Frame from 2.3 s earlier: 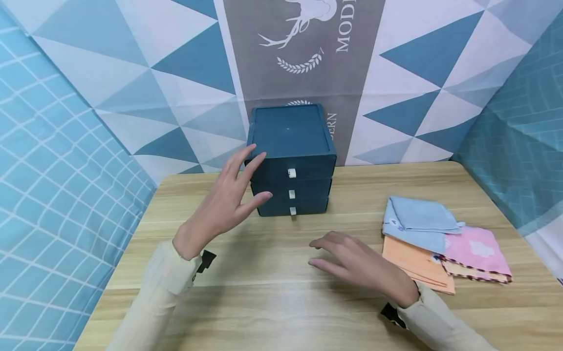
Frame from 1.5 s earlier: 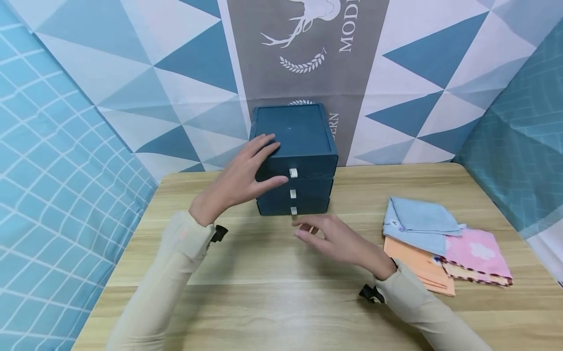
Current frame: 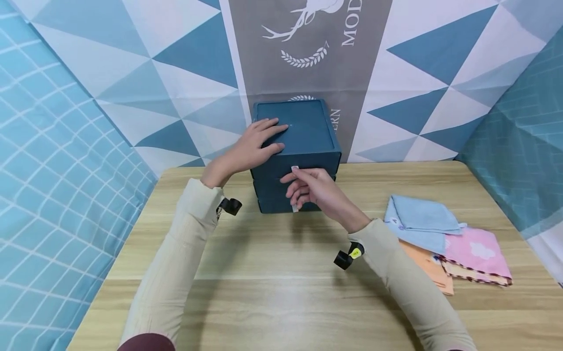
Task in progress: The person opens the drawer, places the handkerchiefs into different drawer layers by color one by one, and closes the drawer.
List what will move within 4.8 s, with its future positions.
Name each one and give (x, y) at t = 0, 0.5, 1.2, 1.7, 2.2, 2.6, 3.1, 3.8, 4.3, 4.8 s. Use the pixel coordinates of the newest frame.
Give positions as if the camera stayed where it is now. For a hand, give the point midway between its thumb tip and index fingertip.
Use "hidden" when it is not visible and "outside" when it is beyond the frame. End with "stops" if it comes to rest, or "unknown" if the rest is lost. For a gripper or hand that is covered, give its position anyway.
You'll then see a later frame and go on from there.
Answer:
dark blue drawer with white tab: (296, 164) (295, 165) (295, 169) (296, 172) (297, 175) (297, 176) (298, 179) (300, 186) (301, 192) (303, 195)
right hand: (282, 176) (286, 179) (288, 187) (289, 191) (290, 199) (290, 203) (288, 209) (290, 223) (291, 238) (294, 245)

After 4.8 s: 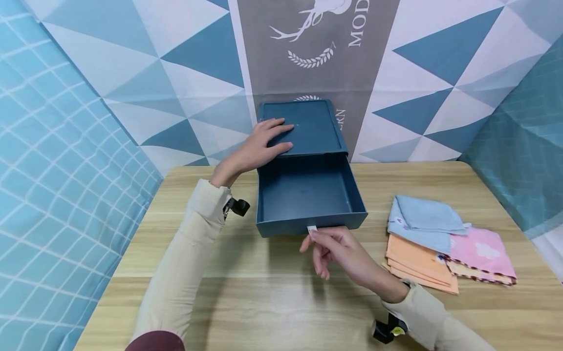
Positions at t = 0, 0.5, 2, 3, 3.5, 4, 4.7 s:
light blue handkerchief: (426, 221) (426, 221) (419, 216) (416, 226) (417, 226) (414, 223) (412, 218)
right hand: (302, 244) (326, 262) (387, 223) (436, 217) (433, 219) (424, 207) (422, 201)

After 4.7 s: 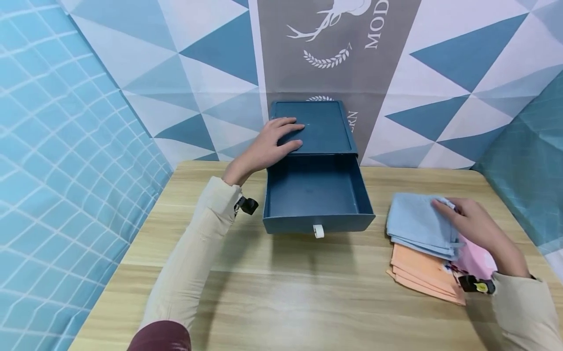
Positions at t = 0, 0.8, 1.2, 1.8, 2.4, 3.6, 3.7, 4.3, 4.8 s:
light blue handkerchief: (421, 223) (417, 210) (419, 203) (422, 195) (429, 182) (395, 157) (384, 158) (333, 162) (317, 172)
right hand: (433, 207) (435, 202) (439, 193) (442, 181) (459, 173) (434, 143) (421, 140) (361, 143) (334, 151)

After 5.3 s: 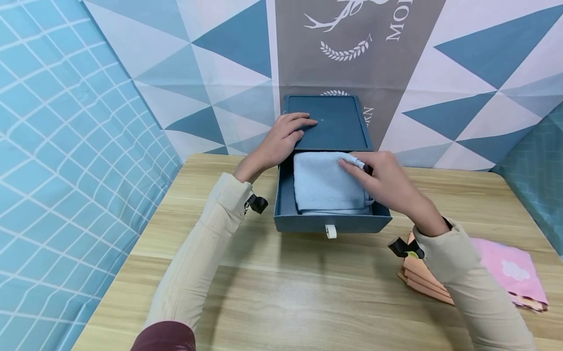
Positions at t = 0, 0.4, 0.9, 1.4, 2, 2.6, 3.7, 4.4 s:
right hand: (340, 169) (331, 176) (337, 169) (348, 170) (376, 198) (337, 272) (305, 235) (306, 226)

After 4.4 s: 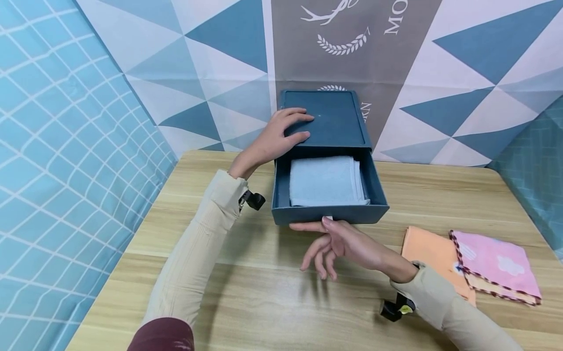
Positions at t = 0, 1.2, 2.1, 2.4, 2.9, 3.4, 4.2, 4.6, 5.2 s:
dark blue drawer with white tab: (327, 192) (327, 184) (324, 169) (323, 165) (323, 161) stops
dark blue drawer with white tab: hidden hidden (298, 187) (298, 187) (298, 187) (298, 187) (298, 187) (298, 187) (323, 180)
right hand: (303, 224) (300, 208) (298, 186) (299, 180) (299, 173) (301, 171) (309, 193) (305, 192) (302, 186)

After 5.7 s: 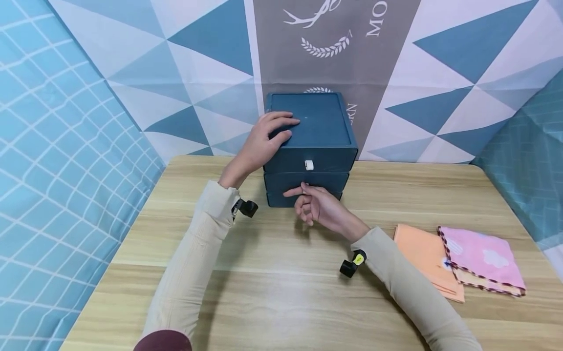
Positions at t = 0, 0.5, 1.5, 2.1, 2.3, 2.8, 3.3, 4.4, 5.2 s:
dark blue drawer with white tab: (307, 181) (304, 186) (306, 189) (307, 191) (307, 192) (308, 196) (308, 199) (309, 205) (308, 206)
right hand: (288, 189) (287, 194) (289, 205) (290, 212) (289, 215) (291, 224) (291, 231) (292, 247) (342, 252)

